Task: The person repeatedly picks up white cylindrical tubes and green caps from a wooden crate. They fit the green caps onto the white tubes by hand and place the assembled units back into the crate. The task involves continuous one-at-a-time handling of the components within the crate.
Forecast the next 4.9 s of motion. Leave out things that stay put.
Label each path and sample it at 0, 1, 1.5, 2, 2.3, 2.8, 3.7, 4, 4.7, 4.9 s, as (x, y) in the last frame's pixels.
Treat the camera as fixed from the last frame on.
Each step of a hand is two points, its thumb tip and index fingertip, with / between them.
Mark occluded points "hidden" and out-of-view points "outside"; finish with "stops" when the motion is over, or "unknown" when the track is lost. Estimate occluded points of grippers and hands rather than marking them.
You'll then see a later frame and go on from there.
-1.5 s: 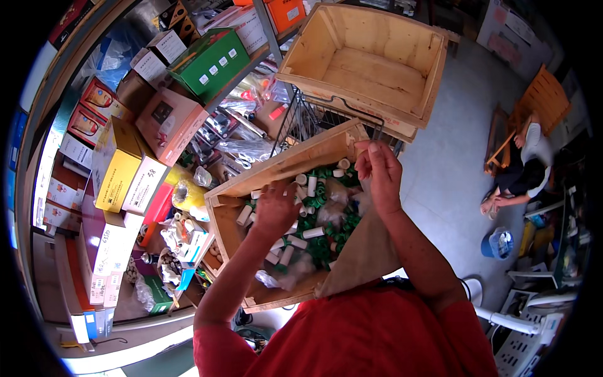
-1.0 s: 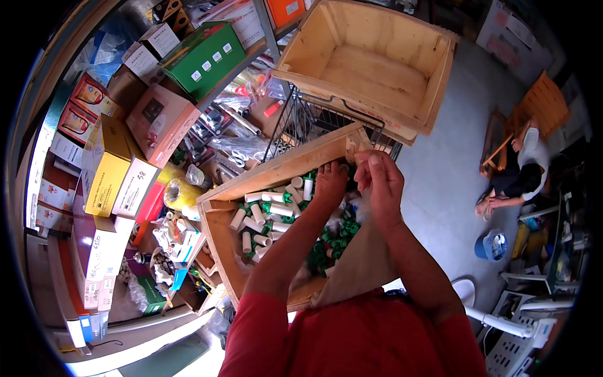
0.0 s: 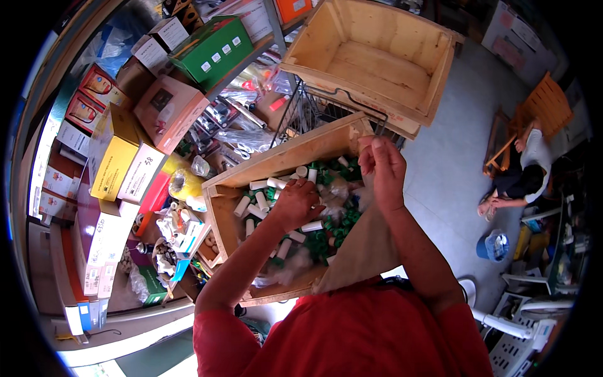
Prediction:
left hand: (320, 208)/(314, 204) (353, 169)/(351, 167) (344, 170)/(347, 164) (341, 185)/(349, 178) (343, 185)/(346, 176) (339, 193)/(337, 184) (312, 182)/(317, 182) (311, 179)/(316, 178) (315, 180)/(319, 176) (315, 181)/(320, 176)
right hand: (378, 141)/(362, 142) (379, 144)/(363, 145) (378, 141)/(362, 144) (378, 142)/(362, 142) (377, 141)/(361, 142) (377, 141)/(361, 141) (337, 166)/(341, 166) (337, 168)/(340, 166) (325, 192)/(323, 170) (325, 189)/(324, 169)

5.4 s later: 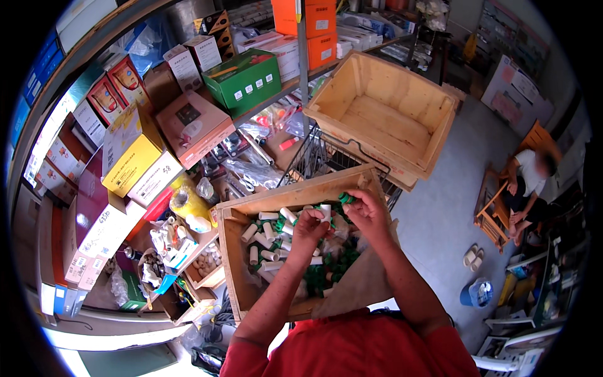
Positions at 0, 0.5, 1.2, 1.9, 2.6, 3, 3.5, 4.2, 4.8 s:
white cylindrical tube: (325, 213) (322, 216) (318, 218) (318, 223) stops
green plastic cap: (347, 199) (339, 206) (336, 214) (336, 221) stops
right hand: (345, 209)/(347, 195) (342, 216)/(339, 200) (339, 223)/(334, 208) (337, 230)/(333, 216) stops

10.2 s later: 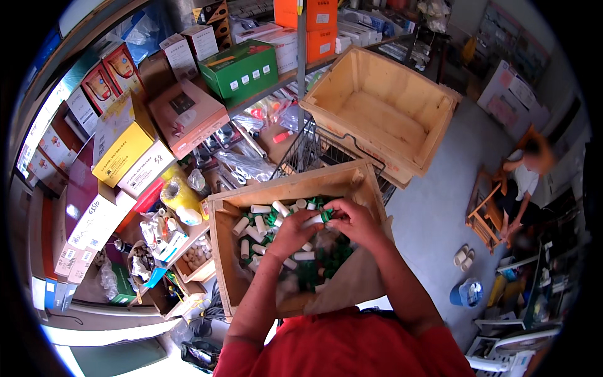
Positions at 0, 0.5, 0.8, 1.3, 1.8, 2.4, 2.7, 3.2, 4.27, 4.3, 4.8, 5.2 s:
white cylindrical tube: (313, 221) (314, 222) (313, 222) (312, 220) (313, 221) (315, 222) (315, 220) (317, 223) (317, 217) (317, 217) (311, 233) (310, 233)
left hand: (321, 229)/(319, 215) (321, 230)/(320, 217) (321, 229)/(320, 218) (321, 227)/(321, 214) (323, 227)/(323, 217) (324, 229)/(324, 218) (324, 227)/(323, 215) (324, 228)/(322, 216) (324, 224)/(320, 215) (323, 223)/(321, 217) (320, 221)/(326, 227) (322, 224)/(328, 228)

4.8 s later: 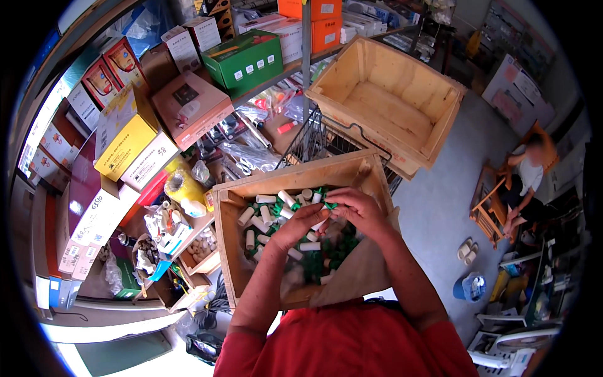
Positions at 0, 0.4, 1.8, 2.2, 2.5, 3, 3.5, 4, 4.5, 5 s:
white cylindrical tube: (318, 223) (317, 224) hidden (308, 206) (314, 208) (315, 213) (324, 226) (319, 226) (314, 225) (314, 225)
green plastic cap: (331, 205) (331, 208) (329, 208) (315, 200) hidden hidden hidden hidden hidden hidden
left hand: (328, 211)/(334, 218) (329, 215)/(335, 219) (333, 219)/(328, 208) (322, 211)/(314, 200) (313, 209)/(310, 199) (313, 215)/(315, 206) (320, 229)/(328, 222) (326, 226)/(330, 218) (340, 250)/(347, 236) (338, 240)/(342, 232)
right hand: (338, 208)/(330, 199) (338, 210)/(331, 201) (335, 210)/(337, 202) (340, 200)/(341, 187) (354, 188)/(358, 170) (369, 181)/(371, 166) (368, 180)/(366, 168) stops

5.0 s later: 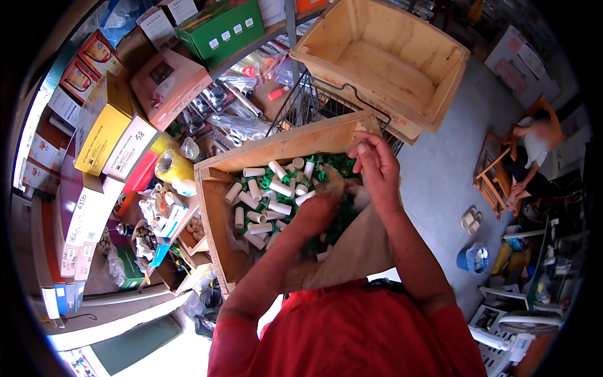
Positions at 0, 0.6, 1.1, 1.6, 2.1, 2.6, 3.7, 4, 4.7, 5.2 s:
white cylindrical tube: hidden hidden hidden hidden hidden hidden (323, 228) (317, 219) (316, 208) (315, 208)
left hand: (334, 212)/(338, 203) (342, 216)/(343, 209) (333, 208)/(334, 200) (332, 210)/(338, 197) (334, 225)/(342, 215) (332, 227)/(333, 223) (323, 236)/(323, 226) (316, 225)/(318, 215) (316, 232)/(318, 222) (332, 258)/(325, 244)

